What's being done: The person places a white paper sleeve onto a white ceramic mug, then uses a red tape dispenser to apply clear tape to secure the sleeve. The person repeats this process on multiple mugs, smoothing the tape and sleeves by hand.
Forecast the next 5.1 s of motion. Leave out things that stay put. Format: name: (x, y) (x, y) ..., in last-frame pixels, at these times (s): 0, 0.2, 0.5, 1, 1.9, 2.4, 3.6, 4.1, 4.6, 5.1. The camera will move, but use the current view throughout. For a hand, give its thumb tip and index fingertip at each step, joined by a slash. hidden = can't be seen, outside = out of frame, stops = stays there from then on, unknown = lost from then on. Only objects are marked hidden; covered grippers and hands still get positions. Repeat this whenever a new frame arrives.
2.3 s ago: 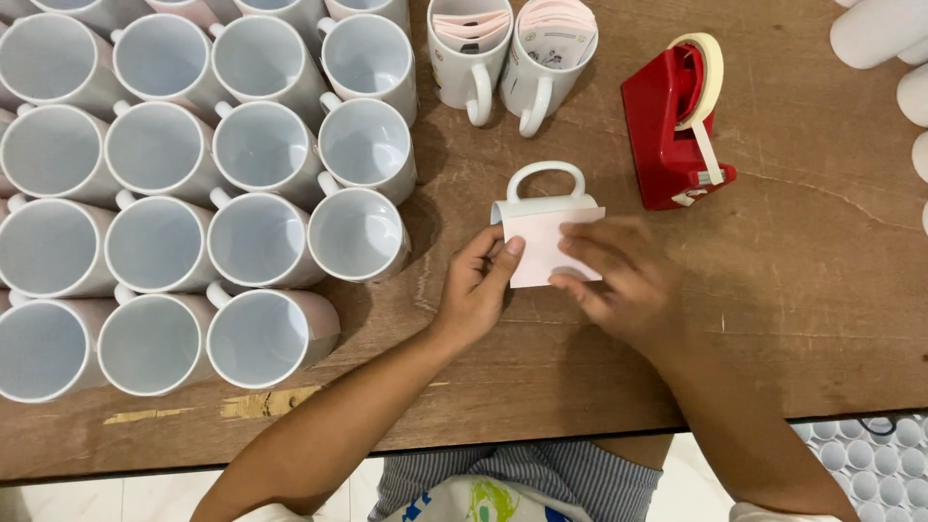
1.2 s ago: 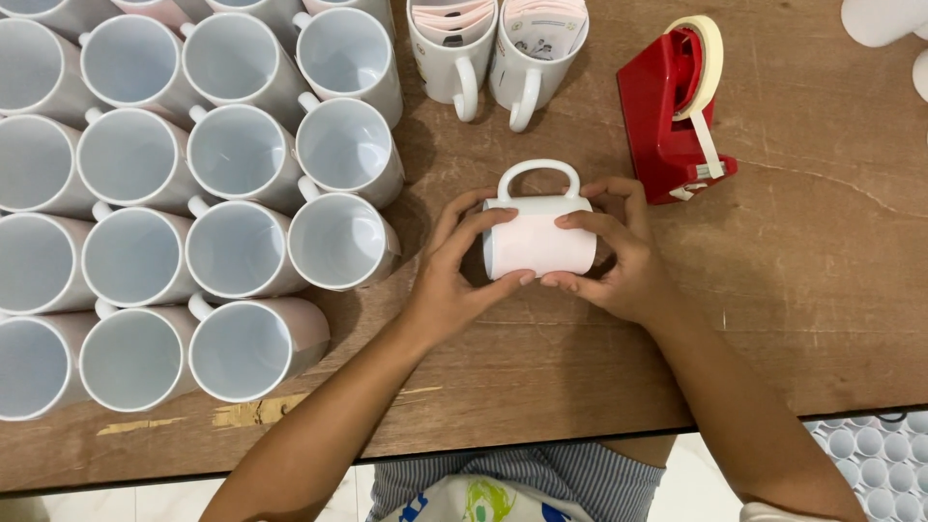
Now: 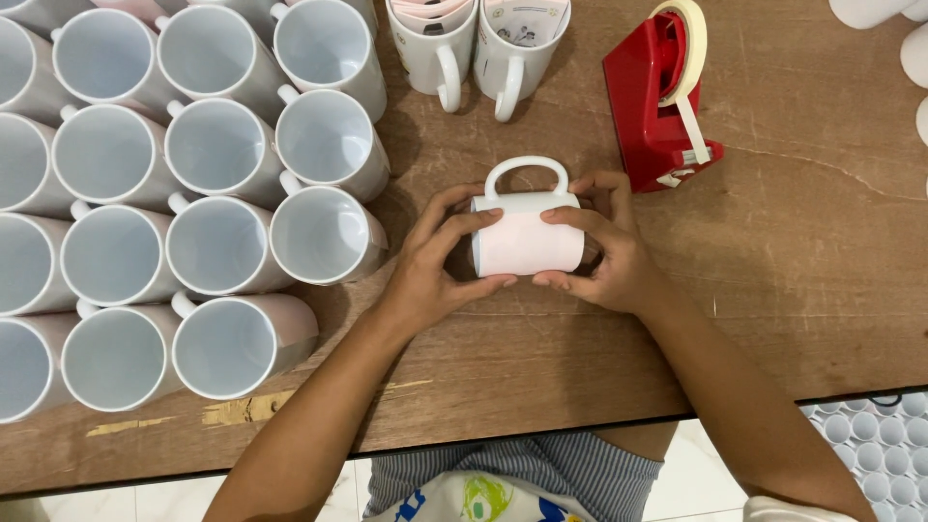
left hand: (513, 278)/(499, 211) (512, 278)/(499, 211) (513, 278)/(500, 210) (513, 278)/(500, 213) (512, 279)/(500, 212) (515, 280)/(503, 212) (515, 287)/(503, 228) stops
right hand: (536, 278)/(547, 219) (536, 277)/(548, 218) (536, 279)/(548, 218) (539, 281)/(548, 219) (540, 280)/(550, 216) (539, 281)/(552, 218) (736, 126)/(736, 125) (715, 118)/(702, 137) (705, 149)/(705, 153) (703, 159)/(702, 167)

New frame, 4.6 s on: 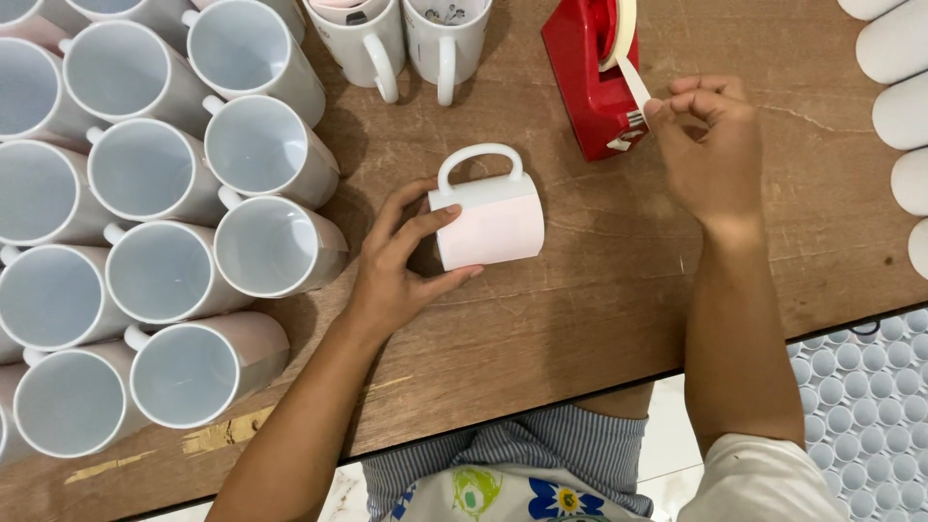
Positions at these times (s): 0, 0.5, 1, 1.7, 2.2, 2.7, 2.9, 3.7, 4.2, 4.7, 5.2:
small piece of tape: hidden hidden hidden (599, 170) (495, 195) (489, 199) (491, 199) (491, 207) stops
right hand: (649, 107)/(650, 110) (649, 117)/(648, 125) (643, 130)/(646, 128) (603, 177)/(606, 168) (501, 202)/(493, 191) (488, 215)/(490, 199) (488, 218)/(492, 200) (500, 219)/(511, 187) (500, 234)/(491, 222) (497, 233)/(488, 208) (483, 246)/(481, 188)

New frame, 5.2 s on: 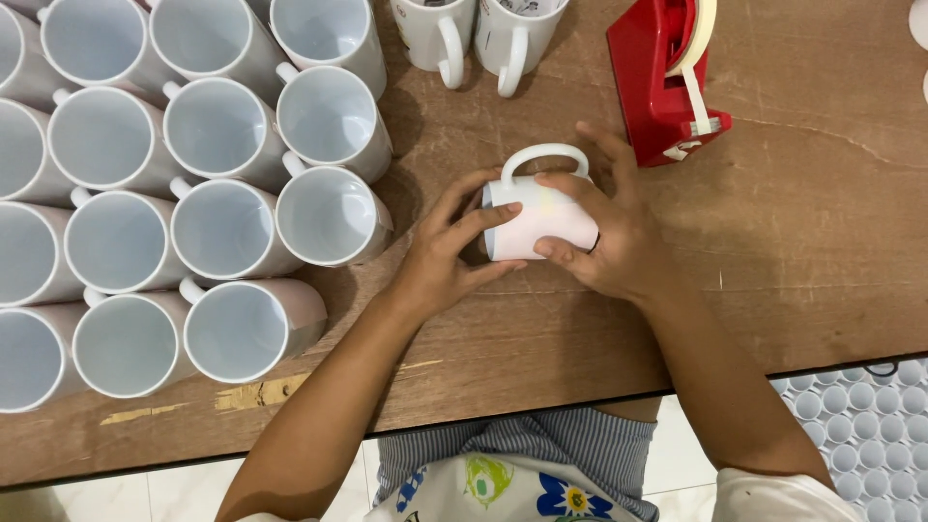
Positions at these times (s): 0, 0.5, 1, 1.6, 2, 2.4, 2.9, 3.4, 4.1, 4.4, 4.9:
white ceramic mug: (541, 210) (540, 208) (539, 208) (538, 206) (540, 206) (540, 207) (538, 204) (538, 206) (542, 191) stops
pinkish-white paper sleeve: (544, 231) (543, 228) (540, 229) (540, 229) (541, 228) (542, 228) (541, 224) (541, 226) (545, 201) stops
small piece of tape: (548, 202) (547, 199) (544, 195) (544, 193) (544, 195) (544, 194) (541, 193) (542, 191) (542, 165) stops
left hand: (523, 259)/(524, 205) (523, 259)/(523, 202) (524, 258)/(524, 200) (523, 256)/(524, 200) (524, 256)/(523, 198) (526, 255)/(524, 200) (523, 253)/(520, 195) (524, 254)/(521, 197) (534, 240)/(512, 163) (534, 239)/(481, 157) (533, 236)/(511, 165)
right hand: (534, 239)/(540, 181) (548, 243)/(546, 180) (539, 241)/(549, 206) (539, 240)/(550, 207) (538, 242)/(546, 209) (538, 247)/(546, 212) (536, 247)/(559, 193) (527, 250)/(550, 211) (548, 234)/(567, 166) stops

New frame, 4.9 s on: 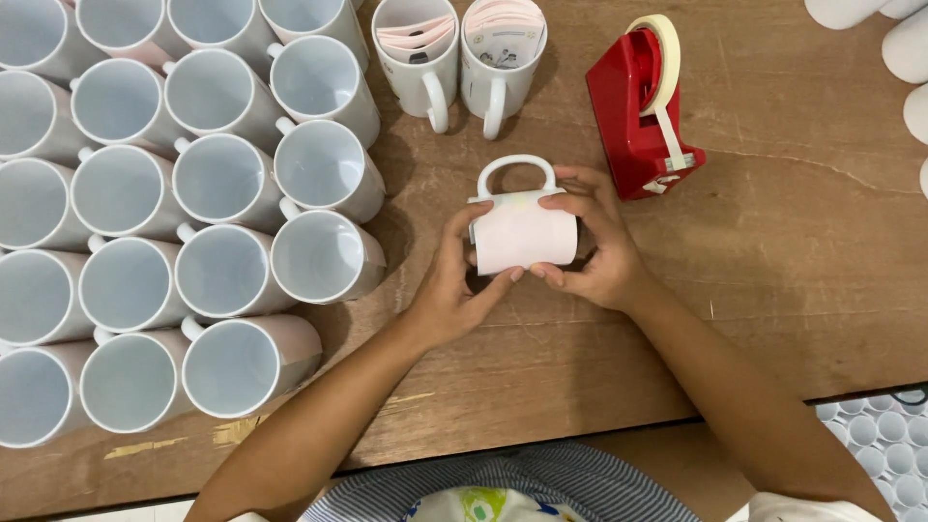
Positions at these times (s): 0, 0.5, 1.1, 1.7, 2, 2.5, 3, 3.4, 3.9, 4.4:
white ceramic mug: (522, 225) (519, 222) (521, 226) (524, 228) (524, 227) (525, 225) (525, 225) (516, 224) (509, 213) (507, 211)
pinkish-white paper sleeve: (525, 236) (523, 235) (524, 240) (527, 242) (527, 241) (528, 238) (528, 237) (520, 234) (511, 222) (511, 220)
small piece of tape: (522, 204) (519, 204) (521, 209) (524, 211) (524, 210) (525, 207) (525, 207) (519, 202) (509, 190) (506, 188)
small piece of tape: hidden hidden hidden hidden hidden hidden hidden (697, 173) (585, 255) (535, 263)
left hand: (514, 271)/(489, 205) (505, 272)/(488, 217) (506, 276)/(491, 228) (505, 277)/(488, 227) (505, 275)/(485, 225) (507, 274)/(489, 221) (511, 274)/(488, 223) (502, 268)/(477, 219) (500, 258)/(475, 212) (500, 258)/(480, 214)
right hand: (530, 268)/(544, 202) (529, 267)/(542, 202) (688, 147)/(685, 143) (687, 150)/(686, 159) (682, 165)/(690, 173) (667, 178)/(682, 177) (674, 179)/(685, 174) (693, 173)/(701, 172) (587, 256)/(588, 244) (538, 265)/(592, 249)

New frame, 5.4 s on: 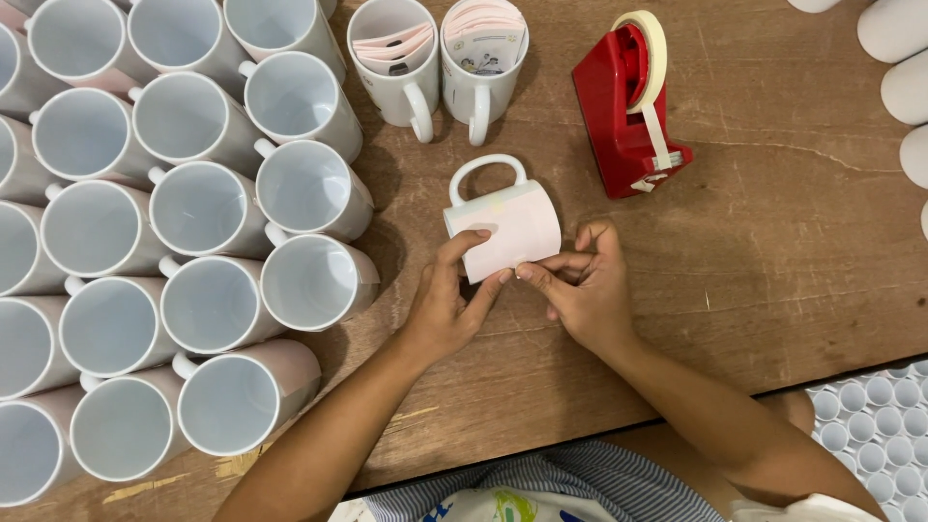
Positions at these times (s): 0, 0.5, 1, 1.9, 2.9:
white ceramic mug: (500, 225) (499, 225) (498, 226) (503, 236) (517, 270)
small piece of tape: (519, 271) (516, 267) (508, 260) (515, 235) hidden
left hand: (505, 268)/(488, 232) (503, 268)/(485, 231) (493, 266)/(470, 226) (493, 280)/(461, 231) (498, 295)/(480, 247)
right hand: (523, 267)/(578, 247) (522, 267)/(574, 239) (524, 271)/(576, 224) (526, 268)/(543, 218) (547, 252)/(557, 259)

